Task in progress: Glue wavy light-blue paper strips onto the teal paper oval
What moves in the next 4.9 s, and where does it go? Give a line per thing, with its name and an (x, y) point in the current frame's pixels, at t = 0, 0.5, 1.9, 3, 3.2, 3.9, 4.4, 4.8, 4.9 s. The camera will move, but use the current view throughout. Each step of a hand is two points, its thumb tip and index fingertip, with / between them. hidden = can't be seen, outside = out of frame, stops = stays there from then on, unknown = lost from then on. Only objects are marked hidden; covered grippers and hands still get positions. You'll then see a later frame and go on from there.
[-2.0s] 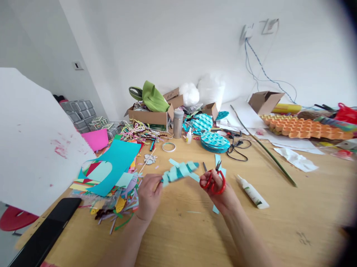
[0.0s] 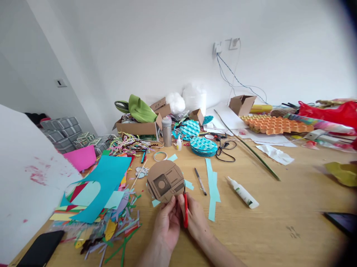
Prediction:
teal cardboard-backed oval with wavy strips: (166, 181) (165, 181) (165, 180) (169, 180) (169, 180) (167, 178) (171, 177) (175, 179) (175, 179)
red-handled scissors: (185, 206) (185, 207) (186, 206) (191, 199) (192, 199) (194, 197) (196, 195) (199, 194) (199, 194)
left hand: (175, 199)/(174, 194) (175, 199)/(174, 195) (174, 199)/(174, 196) (177, 198)/(172, 194) (177, 198)/(172, 194) (173, 195)/(169, 193) (171, 193)/(166, 194) (173, 195)/(167, 197) (174, 196)/(168, 197)
right hand: (178, 195)/(179, 205) (177, 195)/(180, 206) (177, 195)/(181, 209) (183, 188)/(188, 201) (183, 188)/(188, 202) (186, 186)/(189, 200) (186, 185)/(193, 198) (190, 182)/(194, 196) (190, 182)/(195, 196)

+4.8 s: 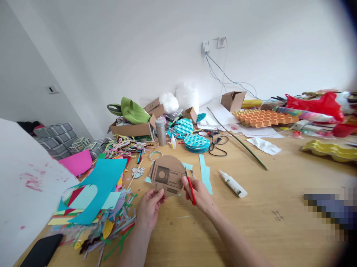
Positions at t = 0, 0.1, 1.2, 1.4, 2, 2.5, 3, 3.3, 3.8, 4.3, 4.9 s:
teal cardboard-backed oval with wavy strips: (167, 175) (167, 175) (168, 177) (168, 178) (164, 178) (155, 173) (155, 174) (153, 183) (155, 188) (157, 192) (158, 194)
red-handled scissors: (190, 188) (190, 188) (192, 188) (191, 188) (190, 190) (187, 210) (188, 212) (184, 202) (184, 196) stops
left hand: (166, 191)/(161, 193) (166, 191)/(162, 193) (164, 190)/(161, 194) (163, 191)/(160, 195) (159, 190)/(158, 192) (151, 186)/(147, 189) (146, 184)/(142, 181) (141, 181)/(138, 180) (140, 182)/(139, 181) (143, 184)/(141, 182) (145, 184)/(144, 183)
right hand: (181, 177)/(186, 190) (181, 177)/(187, 190) (180, 180)/(189, 192) (181, 180)/(190, 193) (179, 182)/(190, 194) (175, 214)/(189, 212) (176, 218)/(189, 214) (172, 201)/(187, 205) (173, 191)/(184, 201) (172, 194)/(183, 204) (171, 194)/(183, 203)

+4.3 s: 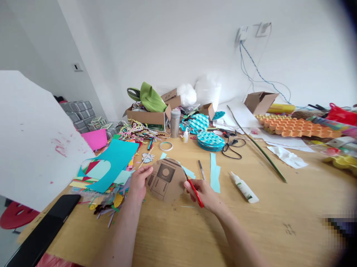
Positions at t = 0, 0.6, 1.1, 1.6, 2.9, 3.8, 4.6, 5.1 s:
teal cardboard-backed oval with wavy strips: (167, 179) (168, 180) (168, 182) (168, 186) (168, 189) (168, 196) stops
red-handled scissors: (194, 189) (193, 189) (195, 190) (195, 192) (195, 194) (198, 198) stops
left hand: (155, 168)/(153, 166) (157, 169)/(155, 168) (157, 169)/(155, 167) (159, 171)/(157, 169) (160, 172)/(158, 170) (164, 176)/(162, 175) stops
right hand: (182, 183)/(191, 195) (182, 182)/(190, 194) (185, 182)/(193, 195) (182, 185)/(194, 197) (183, 186)/(192, 201) (184, 196)/(197, 204) (183, 196)/(196, 204) (182, 198)/(197, 204)

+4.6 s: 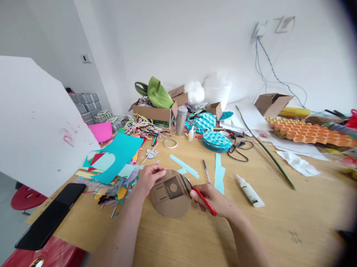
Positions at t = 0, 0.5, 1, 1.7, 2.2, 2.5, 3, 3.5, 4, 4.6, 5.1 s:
teal cardboard-backed oval with wavy strips: (171, 193) (172, 194) (171, 193) (172, 200) (172, 200) (171, 201) (172, 201) (171, 202) (172, 204) (167, 177) (161, 165)
red-handled scissors: (201, 197) (202, 198) (200, 197) (201, 201) (202, 202) (202, 201) (204, 202) (201, 202) (201, 203) (205, 195) (205, 232)
left hand: (168, 172)/(166, 171) (168, 173)/(166, 172) (168, 173)/(166, 172) (171, 177)/(170, 178) (171, 177)/(171, 178) (171, 177)/(170, 178) (171, 178)/(171, 178) (170, 178)/(171, 178) (171, 180)/(172, 179) (154, 163)/(154, 161) (148, 158)/(145, 157)
right hand: (187, 194)/(199, 203) (187, 196)/(201, 203) (187, 193)/(199, 202) (186, 200)/(200, 204) (186, 201)/(204, 204) (187, 198)/(201, 207) (188, 200)/(202, 208) (185, 200)/(203, 205) (185, 202)/(203, 207) (192, 195)/(206, 203) (205, 227)/(206, 226)

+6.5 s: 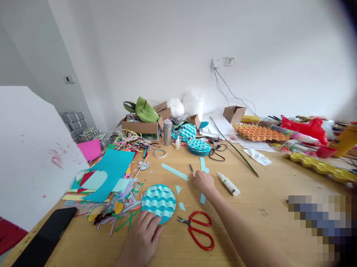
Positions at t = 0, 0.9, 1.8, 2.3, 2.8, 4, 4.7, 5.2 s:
white glue tube: (229, 185) (229, 185) (229, 185) (229, 185) (229, 185) (230, 185) (199, 160) (199, 160)
pen: (192, 170) (192, 170) (192, 170) (192, 170) (192, 170) (192, 170) (180, 160) (183, 159)
bunch of long light-blue paper strips: (204, 170) (204, 177) (206, 178) (206, 178) (203, 181) (191, 162) stops
left hand: (158, 224)/(162, 221) (155, 217)/(160, 213) (153, 218)/(159, 214) stops
right hand: (195, 176)/(196, 178) (203, 187)/(209, 187) (198, 172)/(200, 169) (201, 174)/(204, 173) (198, 176)/(202, 175) (226, 180)/(223, 175) (173, 173)/(173, 170) (187, 167)/(186, 167)

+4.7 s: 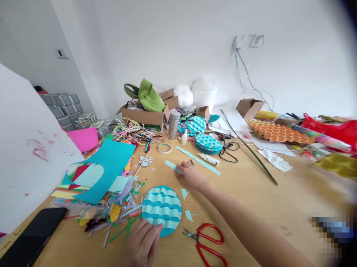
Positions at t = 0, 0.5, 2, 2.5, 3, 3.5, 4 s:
pen: (192, 162) (194, 160) (185, 168) stops
left hand: (156, 232)/(163, 226) (155, 233)/(163, 227) (154, 234)/(161, 227) (151, 234)/(159, 229) (152, 242)/(158, 237) (141, 255)/(148, 243) (143, 245)/(144, 227)
right hand: (180, 173)/(179, 169) (196, 167)/(194, 167) (199, 238)/(195, 230) (212, 222)/(202, 212) (251, 240)/(245, 232) (216, 205)/(219, 214) (177, 192)/(170, 187)

